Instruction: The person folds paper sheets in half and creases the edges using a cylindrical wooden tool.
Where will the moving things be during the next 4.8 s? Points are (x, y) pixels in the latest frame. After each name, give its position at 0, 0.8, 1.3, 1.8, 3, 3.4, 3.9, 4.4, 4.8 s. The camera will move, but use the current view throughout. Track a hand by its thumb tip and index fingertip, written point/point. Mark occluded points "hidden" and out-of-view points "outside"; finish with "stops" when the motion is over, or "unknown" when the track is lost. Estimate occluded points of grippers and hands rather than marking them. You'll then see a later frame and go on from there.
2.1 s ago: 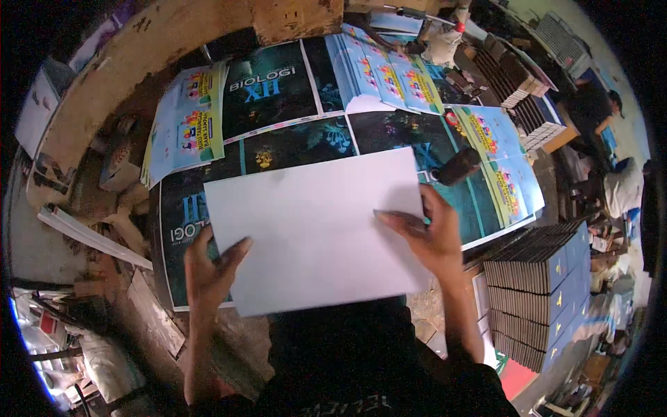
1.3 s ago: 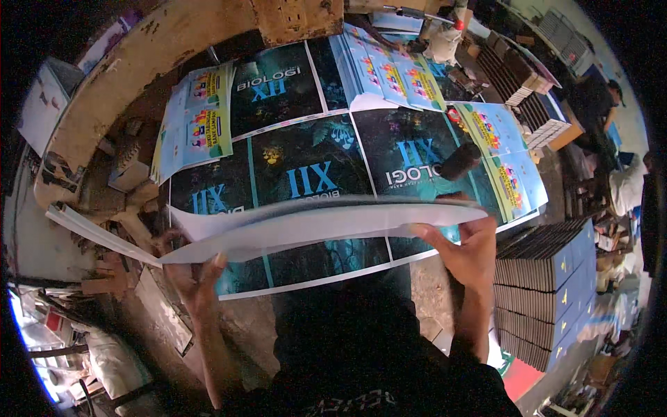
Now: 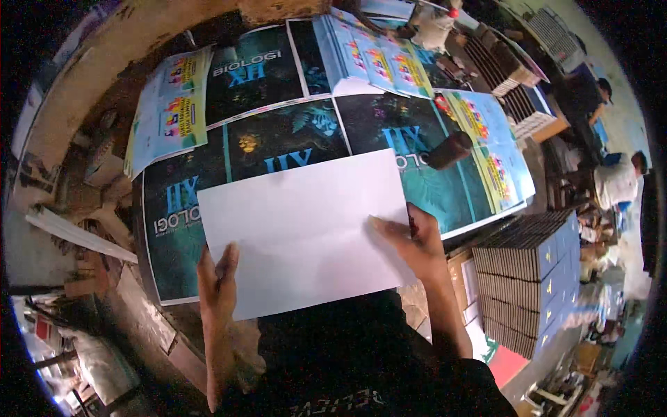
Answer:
printed blue and yellow cover sheets with white backs: (307, 234) (313, 241) (313, 242) (316, 243) (301, 208) (310, 204) (299, 202) (294, 199) (304, 194)
dark brown wooden cylinder: (449, 150) (449, 150) (449, 150) (449, 150) (449, 150) (449, 150) (454, 155) (297, 241) (354, 222)
left hand: (233, 250)/(216, 233) (249, 316)/(251, 267) (235, 299)/(246, 266) (242, 282)/(224, 252) (297, 190)/(275, 120) (312, 179)/(290, 141) (300, 163)/(278, 135) (303, 170)/(278, 137) (319, 167)/(298, 138)
right hand: (377, 224)/(382, 209) (422, 236)/(419, 203) (421, 255)/(394, 235) (400, 256)/(392, 227) (373, 213)/(385, 176) (391, 184)/(409, 146) (471, 113)/(473, 138) (294, 198)/(322, 235) (341, 176)/(349, 211)

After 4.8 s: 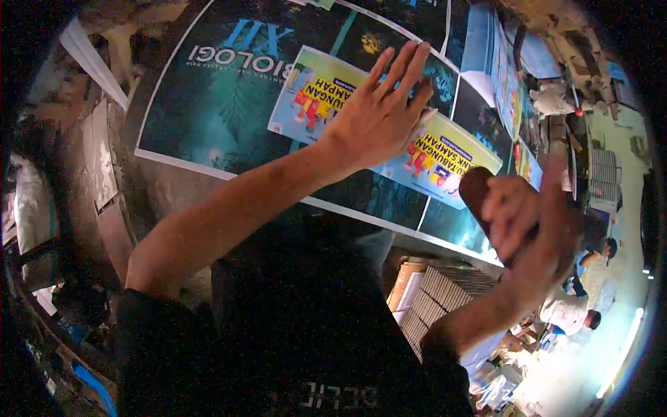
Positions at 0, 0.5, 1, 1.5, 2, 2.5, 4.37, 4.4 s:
printed blue and yellow cover sheets with white backs: (388, 129) (391, 127) (388, 134) (386, 130) (387, 129) (381, 117) (362, 100) (359, 109)
dark brown wooden cylinder: (488, 203) (445, 187) (459, 198) (468, 203) (490, 191) (380, 151) (309, 121) (324, 116)
left hand: (421, 119)/(426, 82) (430, 136)/(438, 101) (447, 148)/(463, 109) (450, 157)/(464, 123) (466, 162)/(475, 126) (472, 149)/(472, 105) (433, 117)/(427, 80) (423, 112)/(416, 77)
right hand: (497, 158)/(462, 184) (466, 143)/(441, 190) (480, 150)/(460, 202) (500, 176)/(472, 214) (516, 161)/(494, 168) (413, 100)/(430, 76) (346, 56)/(368, 58) (363, 62)/(383, 63)

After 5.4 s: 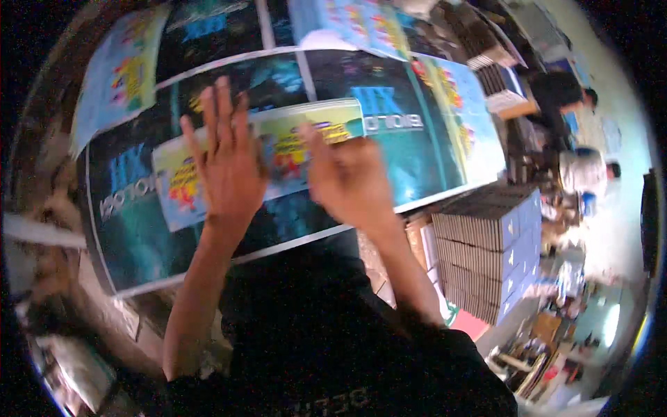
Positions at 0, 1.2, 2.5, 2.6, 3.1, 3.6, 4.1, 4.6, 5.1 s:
printed blue and yellow cover sheets with white backs: (263, 158) (259, 157) (251, 208) (250, 210) (254, 200) (228, 180) (240, 157) (153, 127) (120, 75)
white paper sheet: hidden hidden hidden hidden (234, 272) (239, 245) (253, 187) stops
left hand: (258, 129)/(243, 94) (296, 122)/(283, 90) (269, 248)/(211, 217) (265, 246)/(207, 217) (244, 302)/(234, 290) (256, 297)/(220, 264) (210, 235)/(199, 212) (119, 165)/(119, 148) (91, 103)/(86, 94)
right hand: (304, 130)/(313, 161) (385, 106)/(378, 158) (291, 199)/(281, 195) (290, 202)/(282, 200) (290, 184)/(288, 182) (284, 218)/(284, 191) (305, 171)/(306, 146) (279, 182)/(272, 162) (393, 226)/(390, 220)

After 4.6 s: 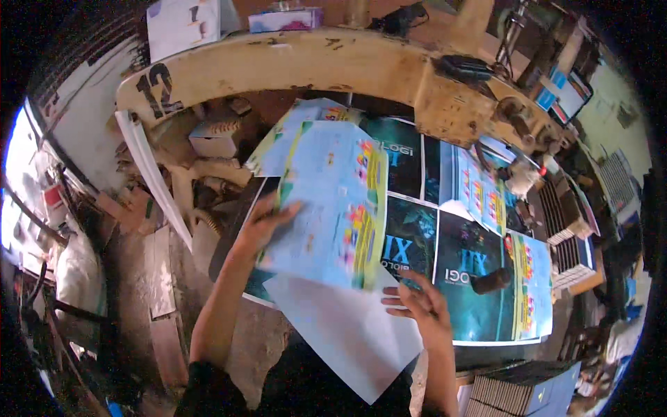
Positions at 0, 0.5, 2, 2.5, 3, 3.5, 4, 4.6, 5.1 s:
printed blue and yellow cover sheets with white backs: (328, 206) (308, 144) stops
printed blue and yellow cover sheets with white backs: (532, 286) (532, 286) (532, 286) (532, 286) (532, 286) (529, 281) (529, 280) (532, 280) (582, 250)
left hand: (295, 212)/(297, 200) (277, 145)/(274, 134) (359, 270)/(372, 241) (358, 270)/(370, 241) unknown
right hand: (404, 289)/(401, 276) (451, 353)/(451, 348) (516, 335)/(524, 312) (516, 333)/(519, 322) (518, 330)/(521, 313) (519, 330)/(521, 313) (511, 334)/(520, 307) (526, 330)/(534, 326) (593, 289)/(597, 287)

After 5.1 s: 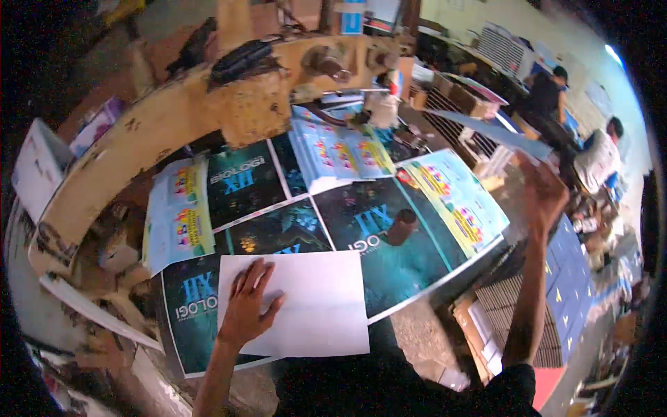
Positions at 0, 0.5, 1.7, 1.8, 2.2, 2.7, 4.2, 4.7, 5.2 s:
printed blue and yellow cover sheets with white backs: (492, 133) (294, 297) (298, 325) (280, 314) (313, 315) (309, 319) (306, 315) (302, 299) (295, 298)
left hand: (281, 294)/(270, 265) (199, 279)/(227, 273) (210, 335)/(200, 322) (205, 335)/(199, 325) (251, 364)/(225, 338) (256, 377)/(253, 352) (255, 344)/(224, 329) (260, 328)/(223, 304) (310, 281)/(292, 241)
right hand: (529, 164)/(533, 159) (420, 320)/(418, 293) (367, 292)/(363, 285) (366, 295)/(362, 286) (376, 313)/(375, 304) (402, 318)/(378, 304) (377, 299)/(377, 284) (361, 288)/(369, 253) (354, 295)/(358, 259)

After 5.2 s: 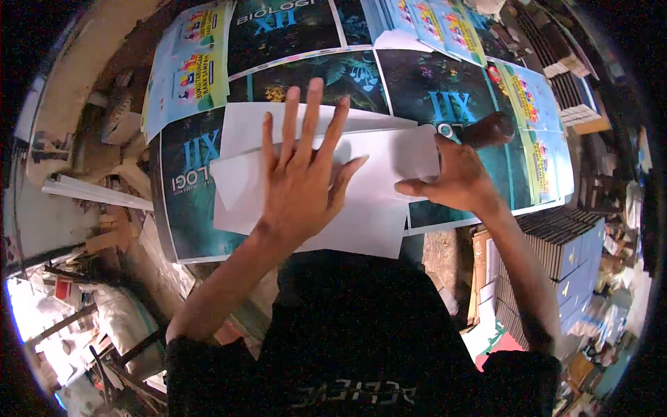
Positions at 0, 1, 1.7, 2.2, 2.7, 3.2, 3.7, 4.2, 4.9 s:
printed blue and yellow cover sheets with white backs: (325, 177) (317, 178) (319, 174) (333, 168) (328, 171) (332, 168) (353, 153) (283, 197) (347, 217)
dark brown wooden cylinder: (488, 130) (496, 156) (406, 208) (403, 195) (444, 192) (413, 172) (271, 205) (520, 125) (508, 163)
left hand: (351, 160)/(341, 101) (335, 137)/(315, 93) (337, 135)/(322, 92) (396, 142)/(385, 94) (392, 139)/(375, 96) (410, 140)/(388, 92) (408, 119)/(397, 75) (277, 212)/(196, 187) (262, 241)/(266, 231)
right hand: (401, 192)/(416, 148) (560, 103)/(509, 149) (392, 152)/(391, 203) (402, 138)/(394, 161) (435, 164)/(448, 167) (395, 182)/(405, 123) (230, 197)/(230, 170) (525, 90)/(515, 85) (500, 226)/(495, 195)

